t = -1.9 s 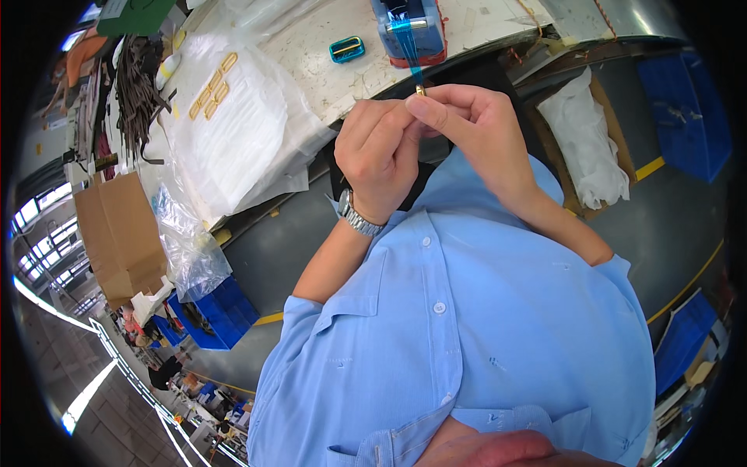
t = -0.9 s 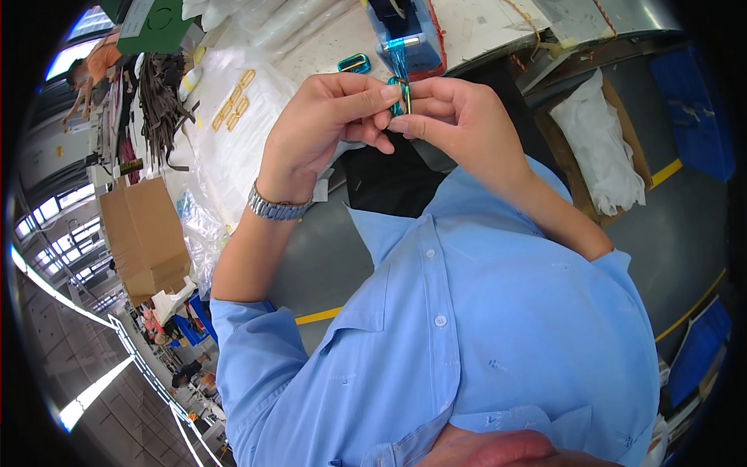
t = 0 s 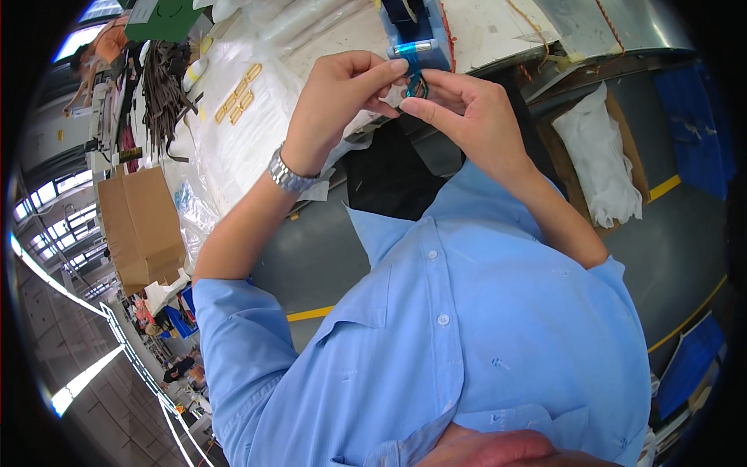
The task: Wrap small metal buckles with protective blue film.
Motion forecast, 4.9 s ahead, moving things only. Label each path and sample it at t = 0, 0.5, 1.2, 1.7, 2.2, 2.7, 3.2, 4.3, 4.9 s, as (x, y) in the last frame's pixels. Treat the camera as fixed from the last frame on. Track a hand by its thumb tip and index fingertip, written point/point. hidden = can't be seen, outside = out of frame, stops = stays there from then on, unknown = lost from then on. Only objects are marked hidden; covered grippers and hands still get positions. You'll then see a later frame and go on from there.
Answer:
gold metal buckle: (414, 86) (412, 79) (424, 117) (416, 146) (378, 112) (359, 62) stops
gold metal buckle: (236, 114) (236, 114) (236, 114) (236, 114) (236, 114) (236, 114) (237, 112) (362, 105) (418, 130)
strip of blue film: (411, 61) (408, 61) (402, 49) (402, 49) (402, 49) (402, 49) (402, 49) (416, 78) (416, 81)
left hand: (401, 68)/(398, 82) (413, 103)/(411, 96) (425, 123)/(428, 121) (412, 145)/(410, 123) (384, 126)/(374, 100) (365, 73)/(349, 55) (239, 104)/(236, 101) (343, 103)/(353, 96) (414, 130)/(414, 121)
right hand: (407, 108)/(411, 92) (412, 87)/(404, 81) (431, 112)/(432, 125) (426, 139)/(422, 142) (418, 118)/(409, 123) (430, 135)/(421, 137) (491, 41)/(477, 36) (430, 112)/(431, 121) (435, 141)/(427, 139)

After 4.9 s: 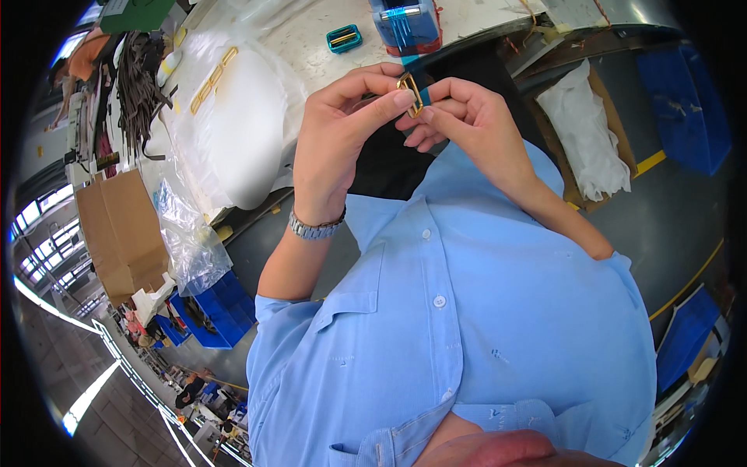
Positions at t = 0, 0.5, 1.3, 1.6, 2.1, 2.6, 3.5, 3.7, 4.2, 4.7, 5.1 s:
gold metal buckle: (410, 95) (416, 90) (418, 84) (412, 88) (409, 86) (404, 74) (412, 73) (410, 63) (398, 60) (400, 50) (403, 47)
strip of blue film: (405, 47) (404, 41) (405, 41) (402, 41) (404, 40) (400, 34) (404, 33) (405, 29) stops
left hand: (404, 96)/(403, 88) (409, 85)/(410, 86) (410, 77)/(416, 69) (401, 76)/(408, 73) (390, 70)/(406, 75) (395, 55)/(408, 66) (408, 85)/(409, 80) (404, 58)/(407, 67) (397, 46)/(389, 65) (391, 71)/(385, 58) (402, 69)/(400, 62)
right hand: (426, 109)/(416, 109) (423, 109)/(417, 108) (419, 102)/(414, 103) (425, 112)/(413, 106) (413, 104)/(418, 64) (402, 97)/(395, 52) (409, 91)/(404, 84) (414, 88)/(406, 85) (403, 83)/(393, 49) (403, 71)/(388, 46) (405, 61)/(394, 51)

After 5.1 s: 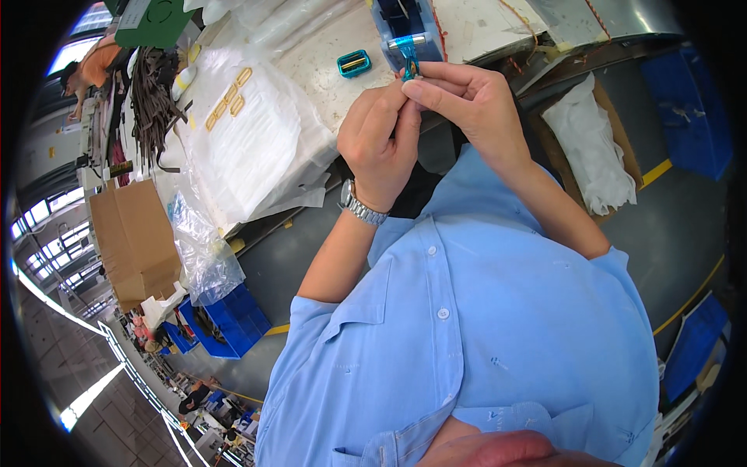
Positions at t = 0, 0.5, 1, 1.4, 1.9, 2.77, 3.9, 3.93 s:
gold metal buckle: (410, 72) (415, 75) (411, 68) (409, 67) (424, 110) (406, 135) (365, 90) (365, 90)
left hand: (410, 93)/(408, 88) (415, 84)/(413, 81) (406, 77)/(411, 80) (407, 67)/(415, 81) (418, 109)/(426, 122) (395, 147)/(398, 114) (242, 101)/(239, 104) (243, 101)/(240, 103)
right hand: (412, 88)/(402, 77) (428, 78)/(412, 78) (417, 89)/(406, 66) (416, 85)/(404, 68) (423, 123)/(415, 102) (409, 128)/(415, 142) (489, 29)/(474, 27) (487, 24)/(472, 21)

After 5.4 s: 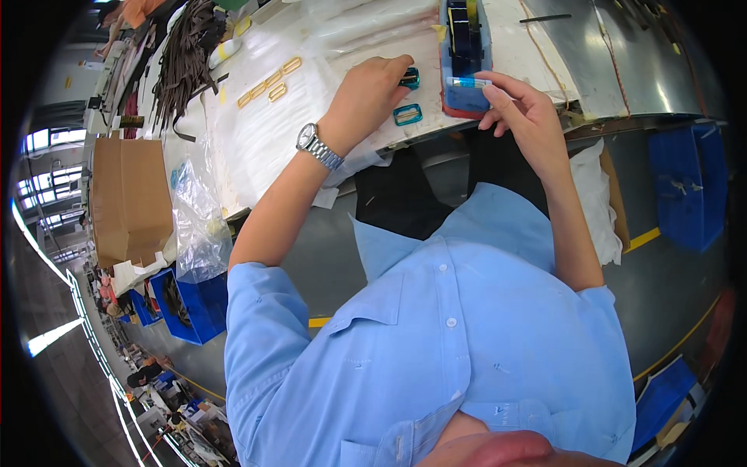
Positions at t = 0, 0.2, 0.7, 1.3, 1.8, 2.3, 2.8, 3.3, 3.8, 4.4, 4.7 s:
gold metal buckle: (409, 76) (398, 61) stops
stack of blue-wrapped buckles: (410, 82) (399, 65) stops
gold metal buckle: (278, 92) (278, 92) (278, 92) (268, 90) (426, 130) (456, 156) (459, 152) (453, 150) (453, 144) (453, 132) (458, 132)
strip of blue film: (465, 82) (465, 82) (467, 80) (459, 72) (468, 117) (467, 117) (466, 107) (464, 106) (462, 102) stops
left hand: (406, 92)/(415, 63) (398, 74)/(402, 48) (275, 77)/(273, 70) (269, 97)/(269, 92) (402, 124)/(411, 124) (450, 157)/(449, 155) (452, 143)/(454, 141) (445, 140)/(454, 137) (447, 127)/(449, 137) (450, 117)/(446, 117) (445, 153)/(449, 131)
right hand: (489, 90)/(475, 80) (487, 89)/(473, 80) (475, 77)/(471, 74) (463, 74)/(464, 74) (467, 156)/(457, 163) (463, 172)/(453, 168) (461, 168)/(452, 167) (463, 192)/(461, 183) (450, 171)/(450, 121) (447, 156)/(446, 121) (452, 151)/(443, 124)

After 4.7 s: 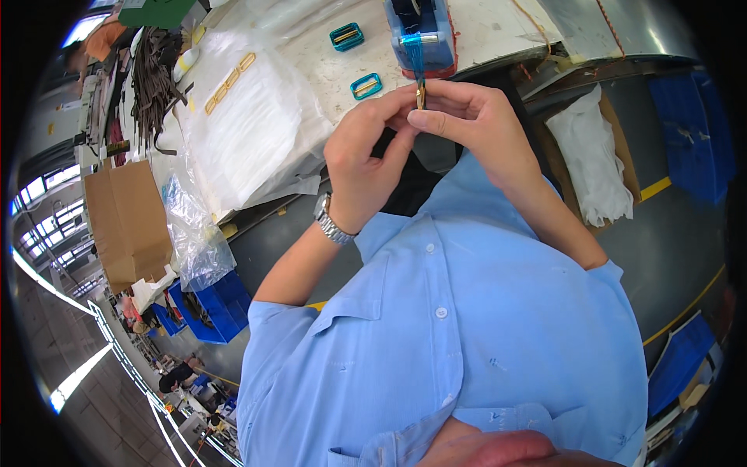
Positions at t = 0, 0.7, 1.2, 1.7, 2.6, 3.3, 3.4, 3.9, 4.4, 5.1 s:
gold metal buckle: (420, 96) (422, 95) (417, 71) (418, 77) (417, 109) (415, 86) (418, 83) (417, 80) (416, 72) (432, 95)
strip of blue film: (416, 58) (419, 59) (415, 48) (415, 51) (414, 60) (415, 53) (416, 51) (417, 55) (414, 48) (411, 39)
left hand: (412, 122)/(410, 97) (418, 110)/(418, 105) (418, 74)/(419, 80) (412, 70)/(414, 86) (412, 92)/(410, 112) (403, 67)/(394, 84) (398, 79)/(392, 85) (414, 100)/(415, 92) (414, 81)/(417, 75) (425, 99)/(432, 102)
right hand: (415, 118)/(404, 90) (415, 117)/(411, 96) (425, 94)/(412, 74) (418, 92)/(405, 82) (418, 128)/(410, 115) (411, 104)/(412, 80) (411, 100)/(413, 78) (416, 86)/(410, 78) (429, 80)/(421, 63) (438, 120)/(437, 91)

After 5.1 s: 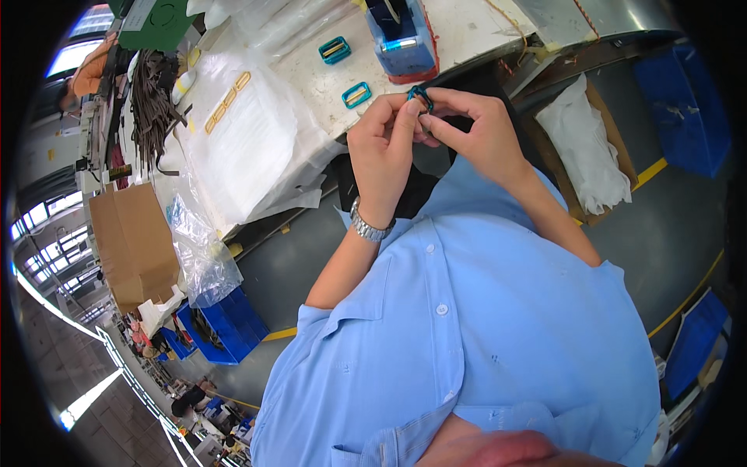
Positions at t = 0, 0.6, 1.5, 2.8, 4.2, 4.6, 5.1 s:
gold metal buckle: (420, 100) (396, 129) (356, 95) (360, 90) stops
gold metal buckle: (211, 125) (211, 125) (211, 125) (305, 75) (415, 104) (414, 107) (408, 104)
strip of blue film: (392, 46) (392, 46) (392, 46) (409, 41) (403, 68) stops
left hand: (413, 103)/(420, 107) (383, 130)/(399, 135) (361, 107)/(347, 86) (283, 81)/(294, 74) (414, 100)/(409, 98) (407, 99)/(412, 99) (394, 88)/(407, 101)
right hand: (427, 122)/(424, 96) (417, 127)/(404, 105) (424, 122)/(413, 118) (414, 50)/(413, 52) (417, 120)/(415, 123) (426, 124)/(417, 122) (421, 128)/(427, 108)

